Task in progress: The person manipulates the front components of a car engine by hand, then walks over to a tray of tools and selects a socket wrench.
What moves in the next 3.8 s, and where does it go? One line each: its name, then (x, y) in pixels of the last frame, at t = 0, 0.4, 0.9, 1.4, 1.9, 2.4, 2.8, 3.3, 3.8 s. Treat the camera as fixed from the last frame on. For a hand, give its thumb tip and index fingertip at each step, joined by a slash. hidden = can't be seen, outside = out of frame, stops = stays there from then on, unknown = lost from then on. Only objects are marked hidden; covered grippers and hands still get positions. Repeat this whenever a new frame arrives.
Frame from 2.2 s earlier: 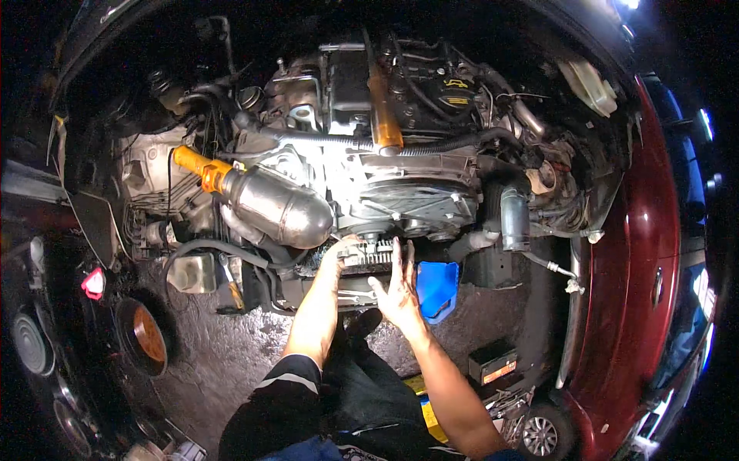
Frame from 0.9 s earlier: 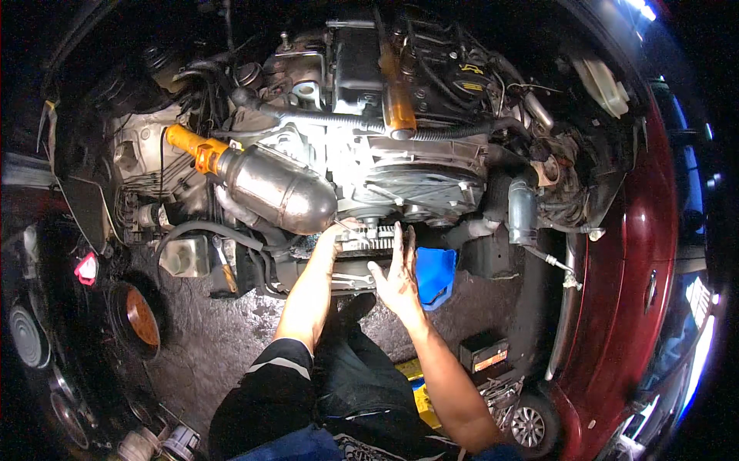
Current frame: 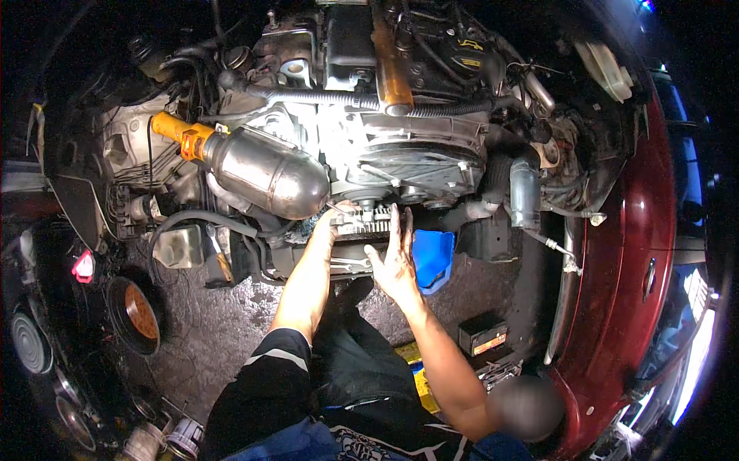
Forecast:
left hand: (347, 204)/(353, 201) (347, 203)/(350, 200) (348, 216)/(351, 209) (354, 216)/(360, 214) (342, 211)/(349, 211) (357, 248)/(357, 250) (378, 282)/(369, 275) (341, 308)/(331, 304) (317, 287)/(311, 288)
right hand: (372, 248)/(399, 207) (370, 248)/(398, 207) (368, 248)/(395, 207) (374, 248)/(402, 208) (369, 248)/(395, 205) (388, 249)/(428, 228) (381, 276)/(378, 273) (410, 255)/(410, 255) (410, 257)/(408, 254)

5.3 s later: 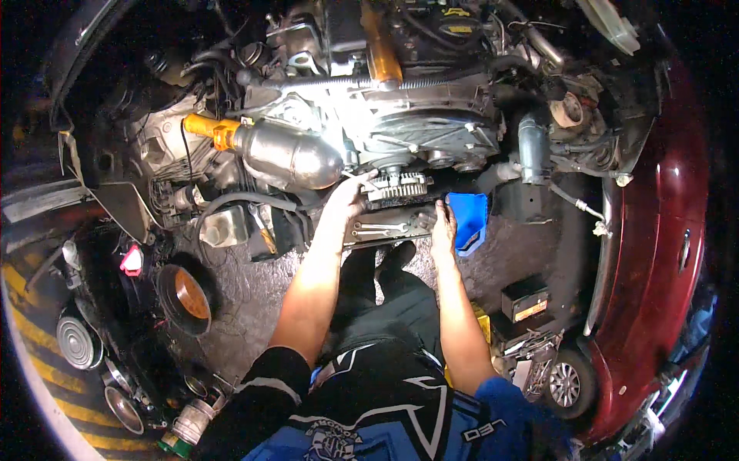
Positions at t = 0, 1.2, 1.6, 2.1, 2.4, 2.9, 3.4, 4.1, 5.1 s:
small silver combination wrench: (381, 227) (381, 227) (381, 227) (381, 227) (381, 227) (374, 229) (342, 245) (343, 192) hidden
left hand: (373, 173)/(379, 172) (370, 172)/(377, 171) (368, 174)/(376, 173) (355, 178)/(366, 179) (297, 229)/(307, 229) (294, 282)/(301, 279) (341, 260)/(340, 256) (349, 192)/(347, 189) (358, 193)/(357, 186)
right hand: (439, 202)/(437, 201) (432, 176)/(412, 175) (431, 177)/(413, 178) (413, 200)/(415, 202) (376, 232)/(383, 230) (376, 234)/(374, 229) (348, 250)/(353, 236) (417, 218)/(415, 211) (420, 203)/(417, 197)

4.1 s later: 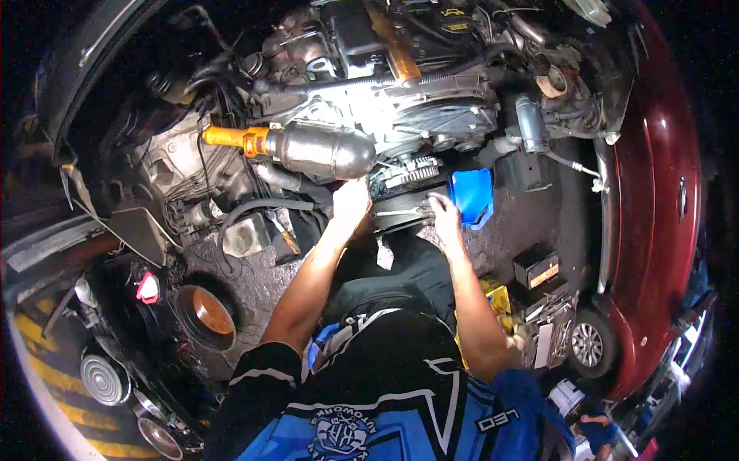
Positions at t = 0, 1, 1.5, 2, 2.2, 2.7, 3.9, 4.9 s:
right hand: (432, 200)/(429, 194) (434, 185)/(429, 181) (441, 179)/(444, 179) (419, 167)/(451, 163) (412, 163)/(439, 159) (416, 164)/(443, 157) stops

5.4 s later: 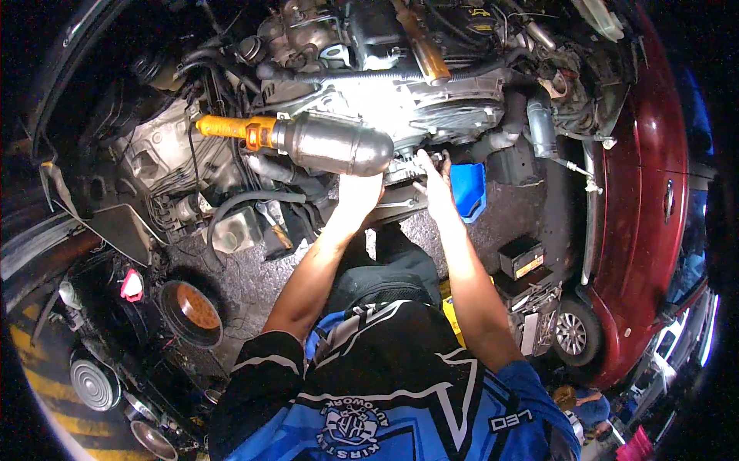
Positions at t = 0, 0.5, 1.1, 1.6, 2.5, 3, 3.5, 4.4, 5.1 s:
left hand: (377, 177)/(381, 160) (356, 188)/(357, 184) (379, 174)/(379, 167) (360, 178)/(362, 166) (362, 180)/(356, 184) (378, 174)/(378, 171) (377, 178)/(382, 164) (371, 175)/(369, 168) (343, 214)/(340, 219)
right hand: (422, 155)/(443, 151) (421, 157)/(440, 150) (422, 156)/(442, 151) (420, 157)/(441, 152) (421, 156)/(442, 150) (424, 157)/(441, 150) (424, 157)/(440, 150) (443, 155)/(440, 152) (446, 175)/(436, 178)

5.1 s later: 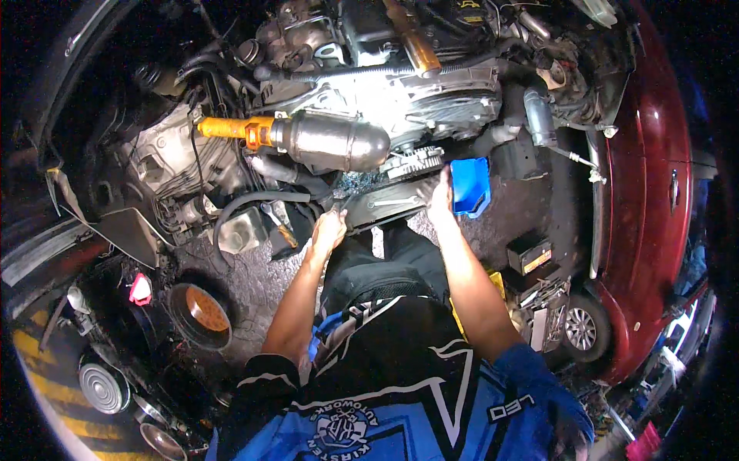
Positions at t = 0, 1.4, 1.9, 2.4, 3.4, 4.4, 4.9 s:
small silver combination wrench: (344, 203) (392, 205) (386, 209) (386, 209) hidden hidden hidden
left hand: (345, 213)/(342, 217) (342, 322)/(334, 327) (311, 311)/(319, 323) (303, 317)/(308, 325) (265, 324)/(266, 318) (295, 352)/(294, 348) (284, 322)/(287, 324)
right hand: (446, 168)/(437, 172) (407, 213)/(410, 204) (438, 230)/(440, 231) (442, 268)/(439, 270) (419, 329)/(416, 326) (428, 333)/(423, 330) (419, 331)/(417, 328)

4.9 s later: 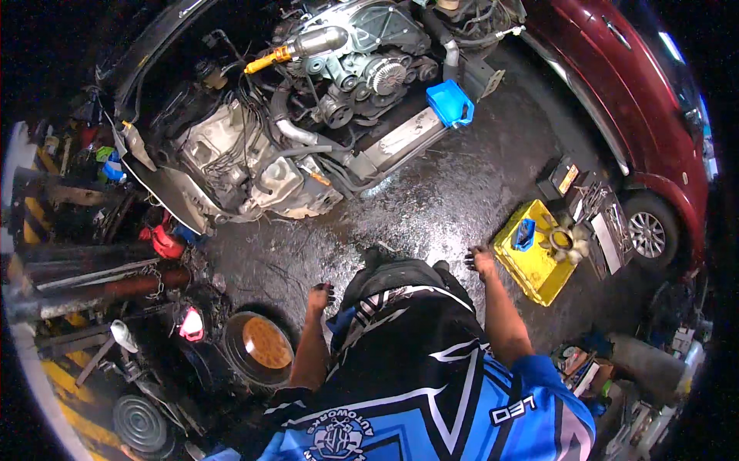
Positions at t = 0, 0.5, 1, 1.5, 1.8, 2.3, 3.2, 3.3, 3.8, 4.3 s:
left hand: (328, 280)/(333, 287) (311, 269)/(311, 270) (338, 250)/(335, 254) (354, 227)/(349, 223) (383, 206)/(380, 197) (465, 142)/(450, 141) (533, 142)/(530, 138) (557, 158)/(548, 151) (605, 201)/(599, 199) (607, 226)/(603, 222)
right hand: (470, 246)/(467, 248) (461, 289)/(456, 290) (473, 298)/(468, 301) (496, 283)/(488, 285) (503, 289)/(496, 291) (527, 281)/(516, 277) (511, 276)/(504, 273) (515, 271)/(508, 267) (592, 235)/(582, 234) (559, 214)/(553, 218)

